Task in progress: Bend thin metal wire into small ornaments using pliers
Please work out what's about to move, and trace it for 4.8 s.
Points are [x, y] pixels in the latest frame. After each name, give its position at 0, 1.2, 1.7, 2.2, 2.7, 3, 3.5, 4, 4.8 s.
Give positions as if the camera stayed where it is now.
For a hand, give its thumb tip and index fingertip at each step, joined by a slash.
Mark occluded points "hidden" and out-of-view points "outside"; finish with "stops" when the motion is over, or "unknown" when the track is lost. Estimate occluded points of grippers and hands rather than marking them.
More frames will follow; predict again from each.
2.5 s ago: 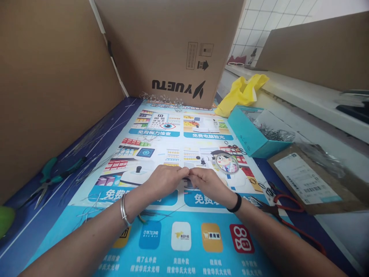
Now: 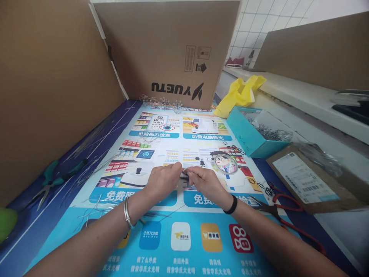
yellow-handled pliers: [188, 178] [188, 178] [187, 177] [195, 181] [195, 182] [195, 182] [195, 182] [190, 176] [188, 175]
left hand: [178, 171]/[176, 172] [180, 169]/[182, 170] [177, 170]/[180, 171] [179, 159]/[182, 167] [180, 164]/[185, 171] [181, 165]/[186, 172] [181, 163]/[186, 171] [182, 163]/[185, 171] [181, 161]/[182, 169]
right hand: [190, 172]/[192, 185] [189, 172]/[186, 169] [189, 172]/[184, 171] [190, 168]/[189, 167] [191, 167]/[190, 168] [191, 166]/[190, 169] [191, 166]/[191, 169] [197, 163]/[193, 166] [194, 165]/[190, 166]

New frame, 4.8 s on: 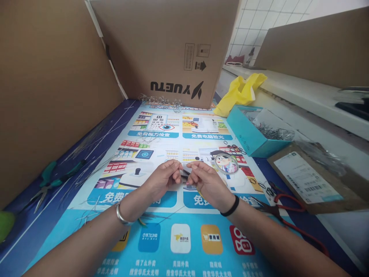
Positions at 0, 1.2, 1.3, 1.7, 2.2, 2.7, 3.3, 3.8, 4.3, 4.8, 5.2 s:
thin wire loop: [183, 173] [181, 173] [179, 172] [179, 171] [171, 162] [167, 157] hidden hidden hidden [163, 160] [163, 160]
left hand: [181, 161]/[182, 169] [176, 166]/[180, 167] [174, 163]/[176, 164] [176, 164]/[174, 165] [168, 155]/[166, 164] [160, 157]/[163, 148] [167, 168]/[167, 153] [174, 174]/[173, 153] [175, 173]/[174, 154] [129, 129]/[136, 129] [13, 93]/[26, 98]
right hand: [193, 165]/[189, 166] [188, 170]/[186, 166] [187, 172]/[186, 166] [185, 175]/[184, 175] [190, 164]/[188, 162] [190, 180]/[186, 172] [191, 179]/[187, 173] [192, 180]/[188, 172] stops

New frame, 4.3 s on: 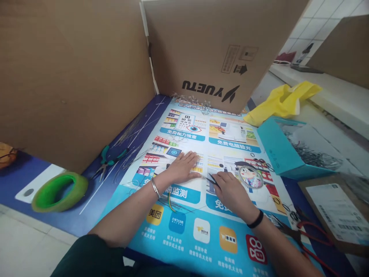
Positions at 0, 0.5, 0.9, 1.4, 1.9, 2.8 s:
left hand: [201, 176]/[201, 158] [174, 135]/[178, 135] [115, 108]/[120, 112] [137, 196]/[143, 181] [163, 195]/[168, 184] [157, 196]/[164, 189]
right hand: [215, 184]/[212, 177] [215, 184]/[212, 176] [214, 184]/[213, 175] [214, 185]/[213, 175] [213, 184]/[213, 175] [198, 211]/[191, 211]

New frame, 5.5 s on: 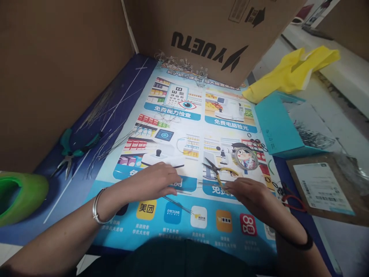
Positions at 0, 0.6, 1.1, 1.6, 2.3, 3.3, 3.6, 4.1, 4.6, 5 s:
yellow-handled pliers: [218, 171] [218, 171] [215, 168] [229, 164] stops
thin wire piece: hidden hidden hidden hidden [200, 157] [188, 147] [184, 146] stops
left hand: [179, 193]/[181, 185] [184, 177]/[200, 184] [174, 156]/[179, 157] [179, 170]/[180, 173] [188, 169]/[189, 165] [180, 147]/[181, 148] [178, 148]/[179, 149] [177, 147]/[178, 150] [177, 146]/[179, 149] [177, 141]/[181, 145]
right hand: [230, 191]/[223, 190] [204, 189]/[197, 200] [208, 174]/[206, 174] [188, 193]/[190, 196] [216, 146]/[208, 152] [193, 150]/[192, 153] [189, 149]/[188, 150] [189, 148]/[187, 151] [190, 146]/[187, 150] [191, 144]/[186, 144]

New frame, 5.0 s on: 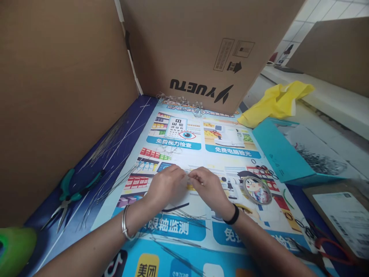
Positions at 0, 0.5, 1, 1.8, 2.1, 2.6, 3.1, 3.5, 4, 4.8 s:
left hand: [180, 176]/[184, 180] [188, 176]/[186, 179] [188, 175]/[186, 178] [183, 170]/[181, 173] [181, 169]/[179, 171] [186, 176]/[184, 179] [186, 179]/[185, 182] stops
right hand: [194, 178]/[189, 179] [191, 176]/[191, 178] [191, 176]/[191, 178] [193, 181]/[191, 180] [193, 181]/[193, 186] [193, 179]/[192, 178] [192, 181]/[190, 184] [193, 180]/[189, 184] [191, 179]/[193, 180] [190, 179]/[193, 180]

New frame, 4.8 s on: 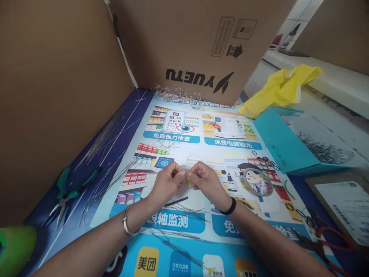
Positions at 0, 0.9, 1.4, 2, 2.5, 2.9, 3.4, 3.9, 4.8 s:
thin wire piece: [186, 175] [176, 169] [177, 167] [187, 177] [195, 181] [192, 182] [191, 179] [190, 173] [189, 174]
left hand: [185, 172]/[182, 176] [175, 168]/[175, 171] [174, 164]/[174, 166] [186, 175]/[186, 179] [187, 189]/[189, 189] [186, 186]/[187, 186] [182, 184]/[183, 184] [180, 174]/[186, 175] [186, 173]/[184, 176]
right hand: [189, 173]/[192, 174] [197, 216]/[194, 222] [196, 217]/[194, 216] [204, 204]/[204, 210] [208, 185]/[208, 190] [202, 182]/[202, 189] [201, 184]/[196, 188] [200, 180]/[194, 181] [193, 175]/[196, 174]

